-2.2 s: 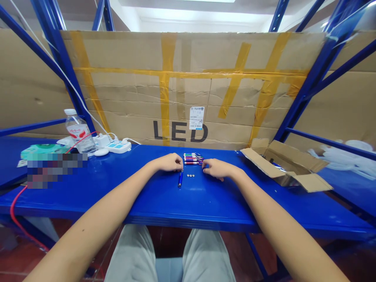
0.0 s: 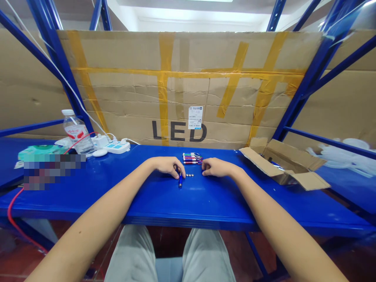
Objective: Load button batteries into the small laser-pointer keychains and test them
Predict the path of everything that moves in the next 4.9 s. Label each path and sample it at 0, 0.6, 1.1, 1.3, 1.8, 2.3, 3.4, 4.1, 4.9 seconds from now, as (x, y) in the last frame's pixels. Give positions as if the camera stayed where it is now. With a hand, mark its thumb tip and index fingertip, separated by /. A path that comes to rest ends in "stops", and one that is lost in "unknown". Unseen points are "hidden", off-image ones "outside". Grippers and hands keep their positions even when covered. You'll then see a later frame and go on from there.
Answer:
red laser pointer body: (190, 163) (190, 163) (192, 163) (193, 162) (196, 160) (197, 160) (194, 161) (189, 162) hidden
left hand: (179, 180)/(185, 179) (180, 162)/(181, 162) (190, 162)/(190, 163) (195, 166)/(193, 164) (197, 162)/(197, 161) (197, 160)/(198, 161) (189, 165)/(190, 169) (189, 164)/(188, 166) (190, 170)/(191, 170)
right hand: (204, 175)/(203, 171) (205, 181)/(202, 177) (204, 182)/(202, 178) (201, 173)/(202, 170) (198, 163)/(196, 161) (198, 160)/(201, 163) (201, 164)/(203, 166) (198, 161)/(197, 164) (196, 166)/(195, 169)

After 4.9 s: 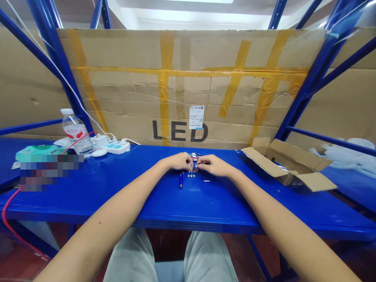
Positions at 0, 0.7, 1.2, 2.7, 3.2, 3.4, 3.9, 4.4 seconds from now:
left hand: (191, 170)/(192, 170) (192, 172)/(192, 171) (170, 167)/(170, 168) (179, 178)/(178, 175) (180, 177)/(178, 173) (181, 177)/(179, 174) (180, 177)/(178, 172) (195, 159)/(196, 154)
right hand: (197, 166)/(196, 169) (197, 168)/(196, 171) (203, 161)/(204, 164) (203, 164)/(204, 167) (202, 164)/(204, 167) (202, 164)/(204, 167) (202, 164)/(204, 167) (198, 159)/(200, 164)

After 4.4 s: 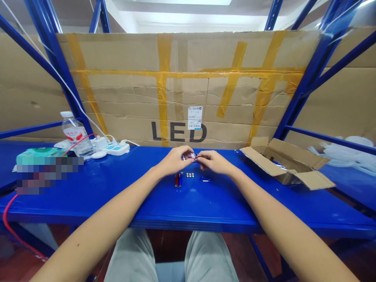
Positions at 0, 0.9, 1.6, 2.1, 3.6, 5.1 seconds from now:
red carabiner clip: (198, 160) (200, 160) (204, 165) (206, 171) (205, 176) (205, 176)
left hand: (193, 159)/(194, 155) (191, 154)/(193, 153) (175, 160)/(178, 159) (174, 167)/(176, 168) (189, 159)/(192, 160) (193, 159)/(193, 161)
right hand: (197, 159)/(198, 164) (198, 154)/(196, 156) (209, 166)/(207, 167) (207, 171)/(204, 172) (203, 162)/(201, 163) (201, 159)/(201, 163)

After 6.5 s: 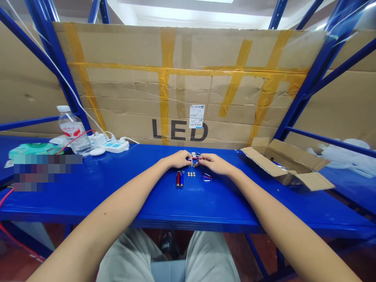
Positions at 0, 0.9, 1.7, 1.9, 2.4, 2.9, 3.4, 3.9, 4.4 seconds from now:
purple laser pointer body: (192, 162) hidden hidden hidden (169, 171) (173, 180) stops
left hand: (192, 164)/(191, 165) (191, 170)/(189, 170) (173, 163)/(172, 163) (172, 166)/(174, 163) (172, 168)/(171, 168) (174, 174)/(174, 173) (175, 176)/(175, 174) (176, 176)/(176, 174) (193, 160)/(193, 158)
right hand: (198, 161)/(197, 165) (198, 164)/(195, 168) (203, 158)/(204, 164) (203, 159)/(204, 164) (203, 160)/(205, 165) (202, 160)/(205, 166) (202, 161)/(205, 167) (202, 161)/(205, 166) (199, 158)/(201, 164)

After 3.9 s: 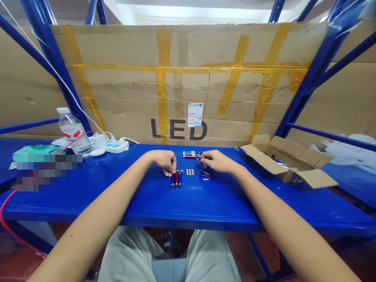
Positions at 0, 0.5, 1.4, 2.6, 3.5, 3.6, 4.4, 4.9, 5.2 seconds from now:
purple carabiner clip: (203, 163) (200, 160) (202, 161) (201, 162) (207, 169) stops
left hand: (175, 175)/(174, 173) (191, 159)/(192, 157) (196, 157)/(196, 158) (196, 153)/(195, 153) (178, 155)/(178, 156) (178, 155)/(178, 156) (173, 157)/(174, 158) (168, 168)/(171, 170) (169, 168)/(172, 171)
right hand: (200, 160)/(204, 165) (197, 157)/(200, 162) (198, 156)/(199, 157) (195, 159)/(198, 155) (208, 167)/(205, 167) (209, 168)/(205, 168) (207, 165)/(205, 168) stops

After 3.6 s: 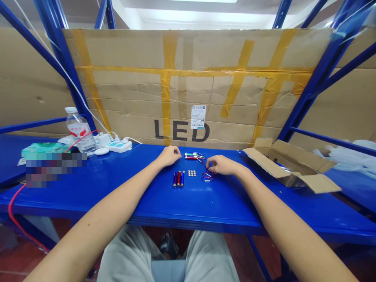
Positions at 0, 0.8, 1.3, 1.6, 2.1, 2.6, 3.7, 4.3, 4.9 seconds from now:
left hand: (181, 156)/(180, 157) (176, 158)/(176, 159) (171, 168)/(174, 171) (171, 169)/(175, 172) (173, 169)/(174, 169) (177, 179)/(173, 172) (185, 153)/(185, 154) (195, 162)/(194, 162) (193, 154)/(197, 155)
right hand: (211, 170)/(207, 170) (209, 167)/(207, 170) (209, 166)/(208, 168) (209, 166)/(208, 169) (209, 165)/(208, 168) (209, 166)/(209, 169) (209, 163)/(207, 165) (202, 162)/(199, 163) (200, 157)/(195, 152)

